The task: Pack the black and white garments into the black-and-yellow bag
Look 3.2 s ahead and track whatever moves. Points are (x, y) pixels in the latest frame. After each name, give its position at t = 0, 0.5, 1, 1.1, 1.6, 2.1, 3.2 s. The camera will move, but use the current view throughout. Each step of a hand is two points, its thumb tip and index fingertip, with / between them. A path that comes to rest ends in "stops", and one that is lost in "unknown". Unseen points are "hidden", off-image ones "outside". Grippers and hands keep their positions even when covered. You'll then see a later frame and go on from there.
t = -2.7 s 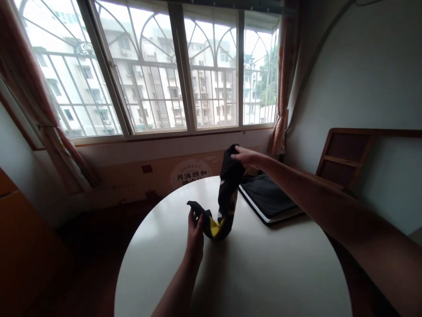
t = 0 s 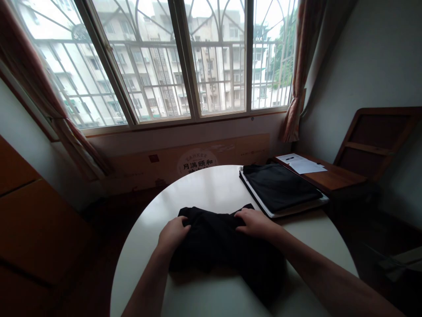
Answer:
black T-shirt with yellow print: (221, 242) (229, 251) (223, 274) (222, 274) (210, 262) (210, 264) (219, 240)
left hand: (189, 226)/(189, 221) (148, 209)/(165, 220) (213, 265)/(221, 241) (213, 249)/(217, 246) (176, 206)/(179, 204) (182, 212)/(189, 210) (174, 204)/(181, 204)
right hand: (239, 231)/(235, 220) (270, 225)/(265, 216) (259, 292)/(248, 266) (260, 295)/(246, 260) outside/(238, 287) (240, 307)/(242, 282) (253, 188)/(251, 197)

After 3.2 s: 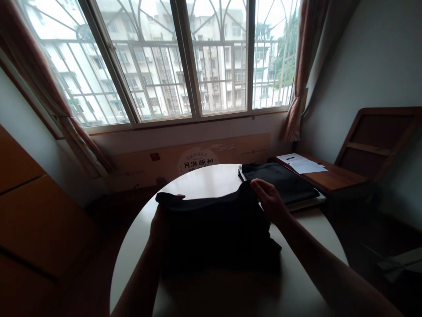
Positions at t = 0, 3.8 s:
black T-shirt with yellow print: (214, 233) (154, 230)
left hand: (171, 199)/(179, 199) (174, 193)/(169, 187)
right hand: (248, 185)/(247, 194) (232, 262)/(222, 261)

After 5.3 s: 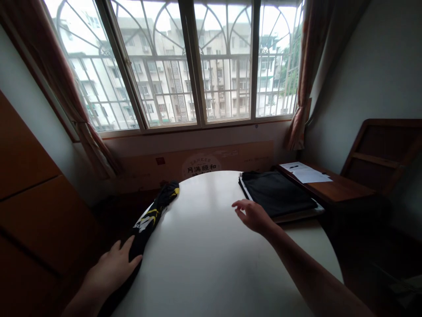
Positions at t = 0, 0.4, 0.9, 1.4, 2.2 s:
plain black garment: (277, 194) (277, 194) (259, 184) (229, 230) (223, 254)
left hand: (138, 250)/(133, 236) (216, 229)/(216, 219) (211, 221)/(211, 209) unknown
right hand: (239, 210)/(233, 207) (257, 202)/(262, 194) (255, 188)/(251, 186) (246, 192)/(244, 188) (217, 243)/(216, 227)

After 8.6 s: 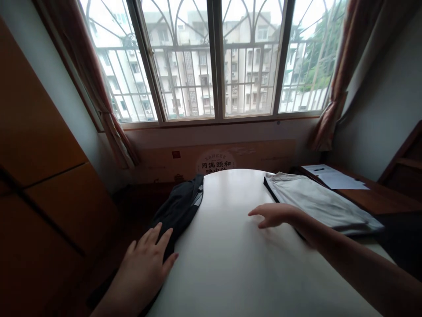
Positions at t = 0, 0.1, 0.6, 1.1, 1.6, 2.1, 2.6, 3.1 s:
off-white garment: (320, 203) (320, 203) (320, 203) (321, 194) (301, 207) (262, 220) (274, 261) (278, 282)
left hand: (172, 252)/(171, 231) (192, 255)/(192, 231) (265, 253)/(270, 246) (259, 247)/(264, 246) (253, 232)/(247, 206) (243, 221)/(240, 209) outside/(290, 302) (248, 233)/(249, 234)
right hand: (260, 226)/(248, 215) (278, 220)/(266, 207) (291, 210)/(293, 204) (306, 194)/(304, 193) (349, 176)/(343, 179) (314, 186)/(309, 184) (281, 211)/(274, 202) (272, 219)/(274, 226)

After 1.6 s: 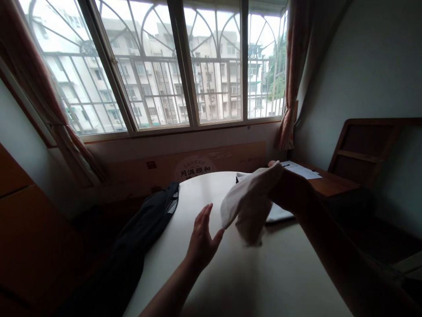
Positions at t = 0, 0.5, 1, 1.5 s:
off-white garment: (251, 198) (226, 216) (241, 253) (243, 271)
left hand: (219, 229)/(213, 206) (204, 219)/(203, 209) (226, 295)/(242, 281) (216, 232)/(218, 233)
right hand: (273, 167)/(272, 170) (267, 180)/(263, 179) (243, 206)/(239, 199) (235, 214)/(239, 221)

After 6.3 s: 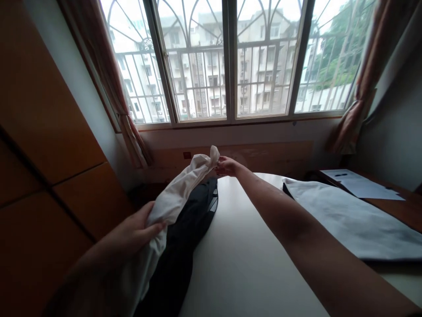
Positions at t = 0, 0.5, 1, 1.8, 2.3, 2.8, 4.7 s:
off-white garment: (165, 211) (179, 231) (195, 215) (194, 227) (193, 240) (196, 242) (188, 252)
bright white garment: (353, 220) (353, 220) (353, 220) (353, 220) (353, 220) (353, 220) outside
left hand: (168, 223)/(169, 209) (190, 201)/(185, 200) (206, 195)/(198, 186) unknown
right hand: (216, 168)/(214, 159) (227, 195)/(221, 182) (318, 223)/(308, 219) (320, 228)/(316, 216) (320, 231)/(316, 218) (322, 228)/(316, 218) (413, 225)/(359, 210)

